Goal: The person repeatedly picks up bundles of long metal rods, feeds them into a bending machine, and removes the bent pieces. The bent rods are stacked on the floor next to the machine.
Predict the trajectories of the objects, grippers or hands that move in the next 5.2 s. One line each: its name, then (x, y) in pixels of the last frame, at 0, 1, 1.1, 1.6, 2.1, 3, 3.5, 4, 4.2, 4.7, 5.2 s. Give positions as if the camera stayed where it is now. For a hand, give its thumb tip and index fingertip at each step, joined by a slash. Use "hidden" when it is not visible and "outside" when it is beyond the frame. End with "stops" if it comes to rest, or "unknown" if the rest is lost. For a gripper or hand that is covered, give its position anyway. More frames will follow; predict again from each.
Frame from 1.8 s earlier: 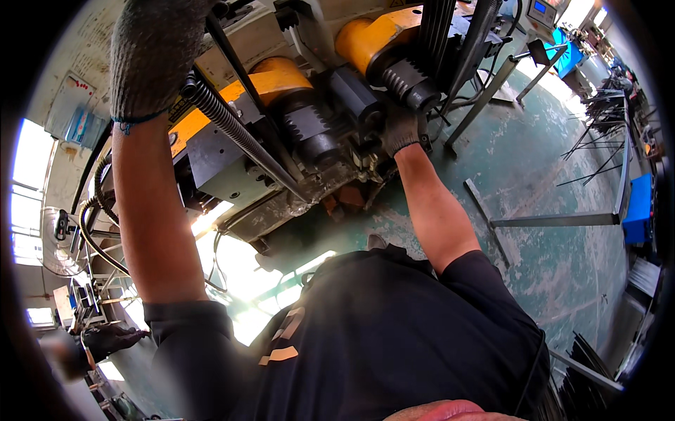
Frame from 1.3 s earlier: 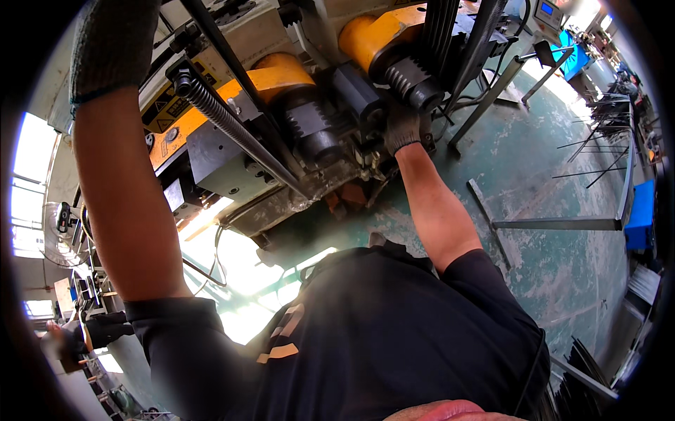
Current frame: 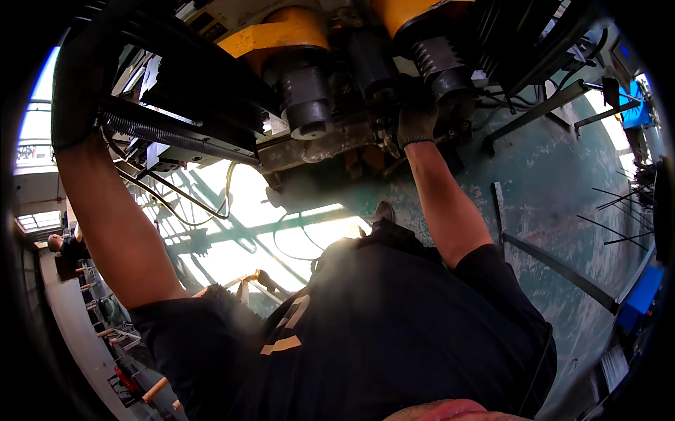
bundle of black metal rods: (237, 84) (520, 307) (538, 332) (628, 260) hidden hidden hidden hidden hidden hidden hidden
bundle of black metal rods: hidden hidden hidden hidden hidden hidden hidden hidden (233, 360) (231, 356) (260, 356)
left hand: outside (284, 251)/(291, 227) (375, 265)/(381, 243) (504, 280)/(507, 266) (453, 309)/(449, 295) (236, 395)/(233, 397) (238, 402)/(234, 400) (237, 403)/(233, 401) (237, 403)/(234, 402) (248, 362)/(249, 360) (250, 356)/(249, 354)
right hand: (402, 86)/(404, 78) (552, 267)/(551, 266) (581, 301)/(579, 301) (629, 289)/(633, 293) (550, 281)/(551, 279) (272, 338)/(258, 327) (259, 345)/(243, 332) (247, 336)/(249, 332) (248, 342)/(248, 334) (247, 337)/(246, 322) (325, 281)/(329, 281)

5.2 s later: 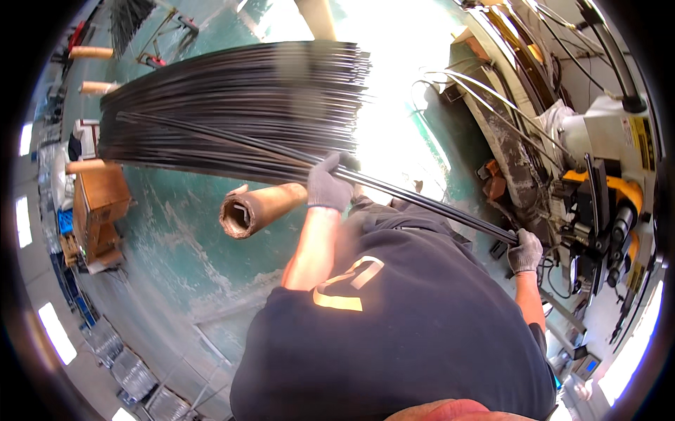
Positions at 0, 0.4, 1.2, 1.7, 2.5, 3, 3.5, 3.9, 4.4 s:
bundle of black metal rods: (337, 171) (399, 161) (564, 181) (587, 181) (585, 178) (576, 173) (592, 173) (587, 153) (579, 112)
left hand: (339, 156)/(344, 154) (399, 121)/(401, 113) (546, 55)/(554, 63) (539, 34)/(545, 39) (569, 71)/(573, 77) (577, 102)/(580, 107) (579, 95)/(580, 101) (590, 117)/(586, 121) outside
right hand: (514, 233)/(520, 238) (541, 269)/(541, 267) (592, 275)/(588, 273) (603, 261)/(606, 261) (601, 256)/(598, 248) (597, 256)/(592, 250) (557, 264)/(551, 260) (554, 247)/(547, 242) (522, 261)/(512, 257)

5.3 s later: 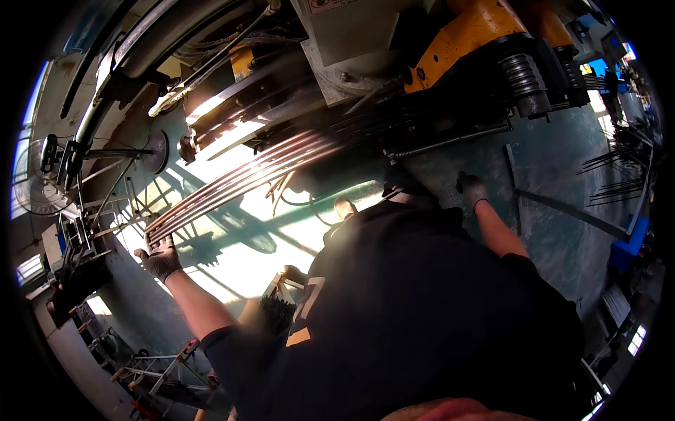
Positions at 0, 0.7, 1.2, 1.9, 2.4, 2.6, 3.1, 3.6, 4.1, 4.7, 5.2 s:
bundle of black metal rods: (353, 132) (395, 126) (396, 92) (428, 80) (438, 57) (420, 21) (471, 1) (465, 2) outside outside (439, 14)
left hand: (135, 248)/(147, 230) (307, 178)/(303, 170) (265, 166)/(280, 151) (191, 179)/(203, 143) unknown
right hand: (460, 173)/(458, 184) (464, 155)/(464, 148) (514, 136)/(516, 123) (545, 79)/(532, 72) (513, 72)/(523, 60) (514, 66)/(518, 58) (523, 78)/(527, 60) (520, 73)/(519, 58) (518, 62)/(510, 60) (513, 68)/(511, 63) (515, 70)/(507, 66)

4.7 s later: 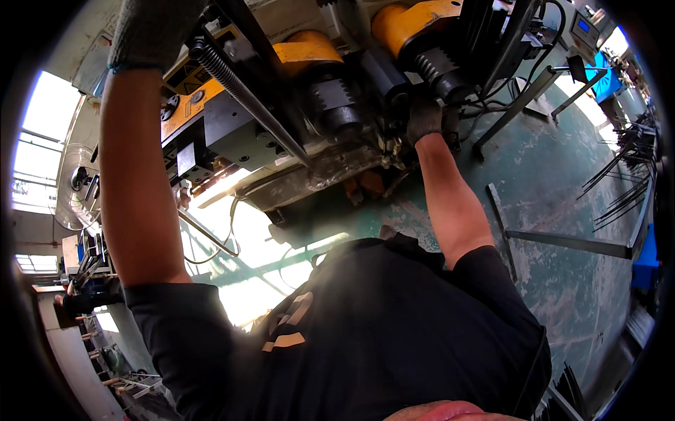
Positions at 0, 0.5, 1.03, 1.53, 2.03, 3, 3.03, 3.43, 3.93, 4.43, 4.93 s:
bundle of black metal rods: (269, 58) (263, 85) (249, 82) (260, 92) (541, 277) hidden hidden hidden hidden hidden hidden
left hand: outside outside outside outside (259, 255)/(269, 225) (495, 278)/(487, 271) (481, 287)/(473, 279) (292, 416)/(284, 413) outside outside outside
right hand: (409, 94)/(410, 89) (406, 95)/(398, 94) (408, 101)/(403, 96) (405, 101)/(402, 94) (565, 235)/(561, 236) (564, 220)/(566, 215) (553, 225)/(555, 221) (439, 267)/(439, 257) (301, 365)/(280, 354) (285, 376)/(272, 366) (273, 377)/(269, 369)

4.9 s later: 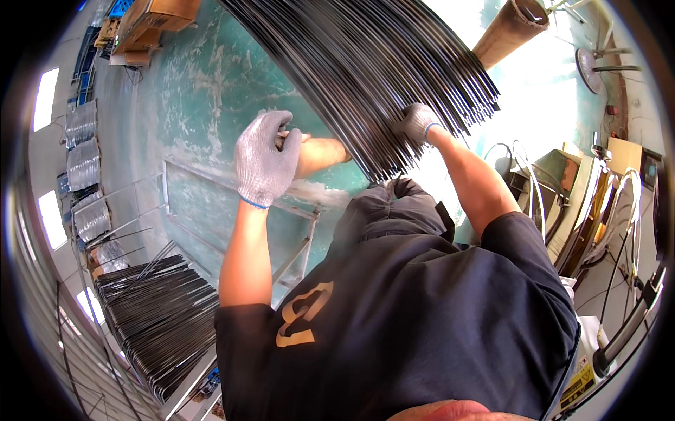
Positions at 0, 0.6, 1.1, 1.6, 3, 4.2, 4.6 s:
bundle of black metal rods: (353, 63) (385, 83) (392, 173) (464, 310) (525, 344) (529, 354) (532, 356)
left hand: (293, 133)/(288, 119) (385, 157)/(384, 154) (395, 151)/(401, 154) (506, 285)/(512, 283) (568, 320)/(565, 319) (584, 301)/(580, 306) (559, 337)/(560, 334)
right hand: (397, 129)/(408, 121) (444, 192)/(461, 199) (456, 327)/(455, 336) (449, 372)/(458, 368) (480, 401)/(485, 394) (451, 381)/(453, 373) (463, 371)/(461, 365)

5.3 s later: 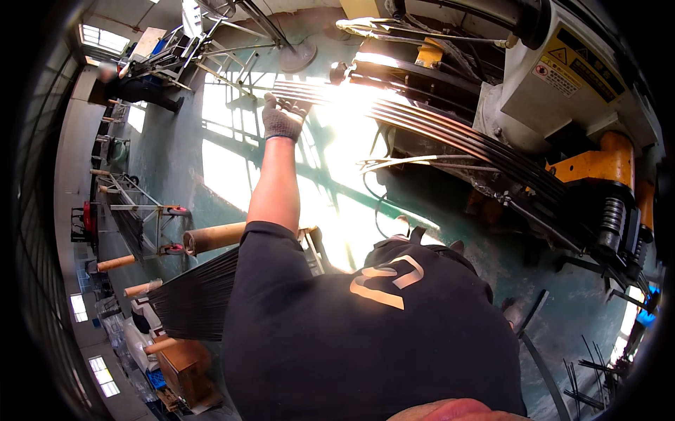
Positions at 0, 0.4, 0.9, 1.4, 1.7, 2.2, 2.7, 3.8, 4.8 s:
bundle of black metal rods: (469, 139) (462, 140) (479, 159) (509, 196) (501, 187) (523, 168) (523, 168) (592, 121) (602, 127)
left hand: (268, 92)/(289, 84) (276, 68)/(297, 75) (251, 79)/(272, 82) (402, 168)/(414, 169) (415, 174)/(422, 172) (429, 189)/(434, 188) (420, 127)/(433, 130) unknown
right hand: (521, 296)/(511, 299) (508, 299)/(499, 303) (506, 273)/(500, 277) (520, 266)/(526, 263) (517, 266)/(520, 265) (504, 308)/(496, 312) (601, 266)/(601, 260) (619, 226)/(615, 223) (603, 225)/(617, 219)

